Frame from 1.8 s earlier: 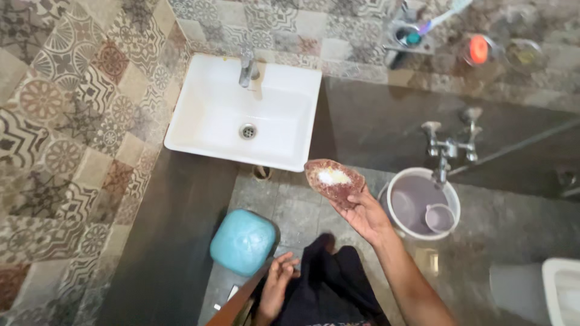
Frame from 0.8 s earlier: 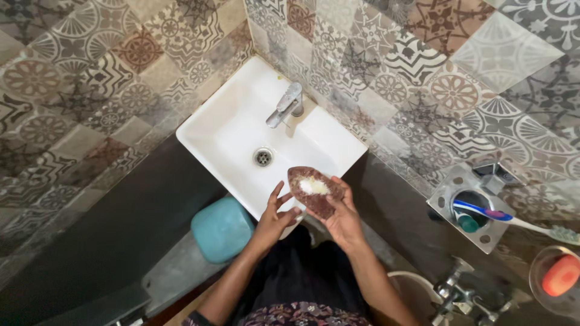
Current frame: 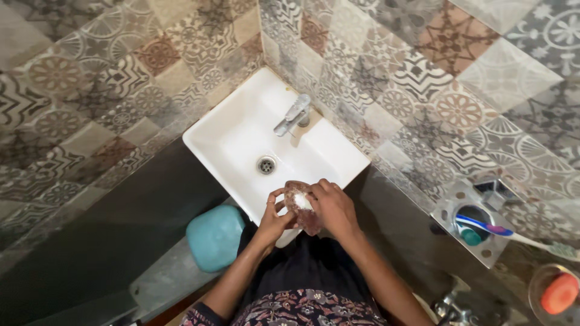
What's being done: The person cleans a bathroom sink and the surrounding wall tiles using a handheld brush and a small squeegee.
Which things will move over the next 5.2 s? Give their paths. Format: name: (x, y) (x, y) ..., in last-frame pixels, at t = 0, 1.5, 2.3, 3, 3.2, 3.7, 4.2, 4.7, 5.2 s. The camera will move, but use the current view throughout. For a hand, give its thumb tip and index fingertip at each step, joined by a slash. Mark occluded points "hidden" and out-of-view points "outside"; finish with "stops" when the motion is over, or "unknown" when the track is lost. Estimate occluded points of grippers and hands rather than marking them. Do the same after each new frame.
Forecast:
blue-handled scrub brush with brown pad: (304, 206) (301, 205) (305, 198) (315, 192) (311, 182) (311, 187) (305, 186) (301, 186) (299, 184)
left hand: (295, 210)/(285, 190) (286, 204)/(289, 179) (294, 190)/(305, 172) (304, 184)/(314, 174) (299, 180)/(308, 172) (299, 189)/(307, 176) (289, 185)/(296, 172) (287, 188)/(294, 174) (284, 179)/(289, 173)
right hand: (308, 198)/(312, 193) (316, 188)/(317, 188) (322, 318)/(327, 320) (325, 221)/(335, 205) (294, 207)/(306, 174) (298, 215)/(311, 180) (301, 211)/(310, 177) (289, 215)/(296, 181) (300, 224)/(308, 197)

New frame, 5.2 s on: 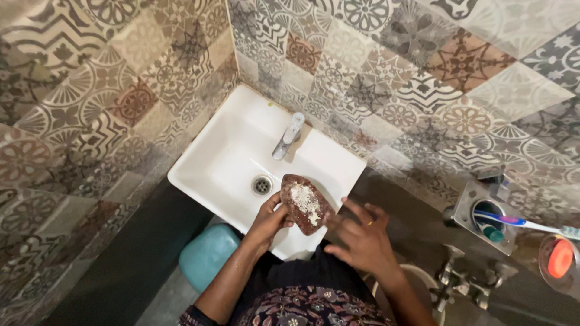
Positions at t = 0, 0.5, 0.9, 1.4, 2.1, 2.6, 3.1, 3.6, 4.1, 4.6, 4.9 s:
blue-handled scrub brush with brown pad: (305, 204) (300, 200) (311, 200) (332, 200) (326, 155) (312, 145) (332, 158) (343, 172) (314, 171) (317, 150) (317, 166)
left hand: (291, 203)/(293, 193) (287, 203)/(290, 193) (296, 202)/(297, 188) (288, 210)/(278, 188) (236, 191)/(234, 171) (236, 181)/(228, 167) stops
right hand: (323, 250)/(324, 221) (306, 250)/(306, 216) (363, 200)/(348, 193) (346, 199)/(334, 194) (317, 170)/(317, 151) (297, 158)/(303, 140) (320, 171)/(324, 154) (337, 190)/(337, 170) (310, 189)/(305, 172) (305, 169)/(309, 150) (313, 185)/(310, 165)

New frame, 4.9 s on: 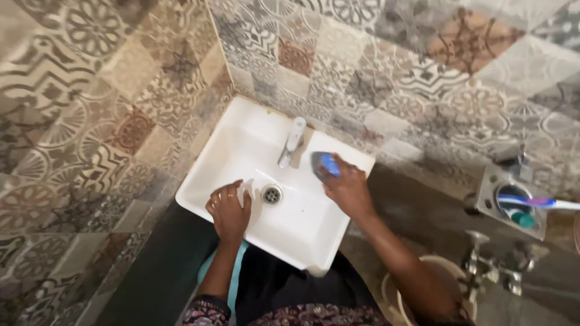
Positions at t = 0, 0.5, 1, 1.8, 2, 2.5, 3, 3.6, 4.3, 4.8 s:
blue-handled scrub brush with brown pad: (327, 167) (298, 129) (286, 147) (302, 127) (307, 140) (296, 177) (292, 167) (306, 151) (310, 144) (306, 151)
right hand: (325, 187)/(320, 167) (299, 151)/(293, 127) (297, 169)/(283, 151) (309, 150)/(298, 132) (309, 167)/(296, 150) (301, 198)/(290, 184) (300, 188)/(288, 169) (307, 174)/(296, 153) (305, 149)/(313, 136) (308, 159)/(313, 141)

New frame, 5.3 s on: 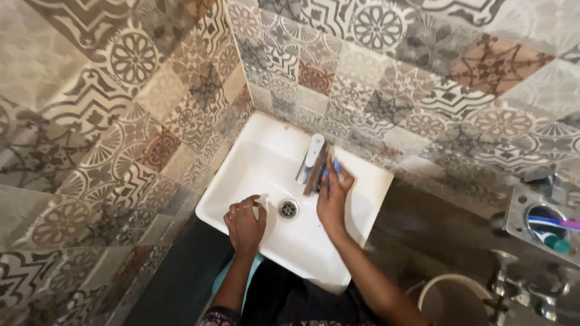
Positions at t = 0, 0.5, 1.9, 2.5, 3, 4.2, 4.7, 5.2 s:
blue-handled scrub brush with brown pad: (323, 170) (315, 198) (343, 177) (306, 194) (307, 197) (283, 204) (301, 153) (295, 172)
left hand: (261, 206)/(257, 198) (260, 207)/(257, 200) (258, 209)/(256, 203) (258, 207)/(256, 201) (261, 208)/(259, 201) (273, 199)/(273, 183) (299, 142)/(301, 133) (292, 162)/(296, 152)
right hand: (325, 182)/(329, 160) (321, 212)/(318, 185) (344, 181)/(352, 171) (310, 202)/(320, 178) (312, 208)/(322, 183) (329, 220)/(326, 210) (353, 231)/(353, 221) (341, 229)/(341, 218)

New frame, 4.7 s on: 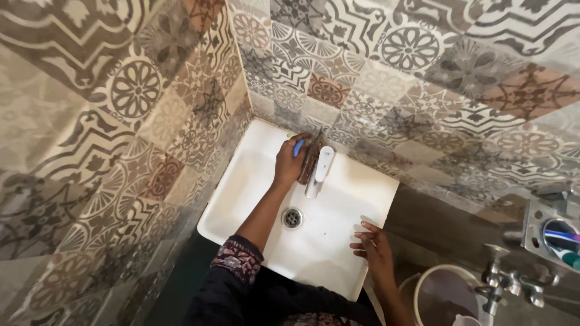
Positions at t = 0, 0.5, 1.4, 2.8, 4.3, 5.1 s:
blue-handled scrub brush with brown pad: (307, 157) (303, 178) (299, 159) (281, 163) (303, 209) (307, 193)
left hand: (304, 145)/(306, 135) (299, 168)/(303, 157) (302, 161)/(298, 146) (296, 152)/(298, 151) (314, 212)/(316, 197) (307, 200)/(311, 181)
right hand: (364, 236)/(363, 224) (353, 234)/(352, 222) (345, 235)/(342, 227) stops

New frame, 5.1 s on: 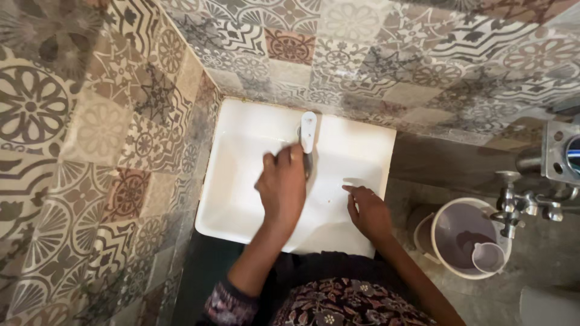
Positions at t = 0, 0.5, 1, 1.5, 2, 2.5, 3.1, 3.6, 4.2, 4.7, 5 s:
blue-handled scrub brush with brown pad: (295, 161) (255, 143) (285, 130) (271, 117) (248, 124) (294, 150) (331, 159) (289, 194) (283, 197) stops
left hand: (298, 169)/(296, 148) (258, 137)/(249, 130) (294, 141)/(286, 121) (272, 116)/(273, 102) (253, 129)/(243, 118) (310, 159)/(295, 144) (341, 180)/(344, 152) (299, 210)/(296, 188) (297, 211)/(290, 191) stops
right hand: (350, 198)/(344, 188) (353, 197)/(348, 187) (351, 194)/(348, 185) (353, 193)/(348, 185) (353, 193)/(349, 184) (353, 196)/(348, 188) (352, 197)/(347, 188) (344, 139)/(340, 125) (342, 122)/(333, 113) (350, 149)/(343, 142) (340, 150)/(319, 139)

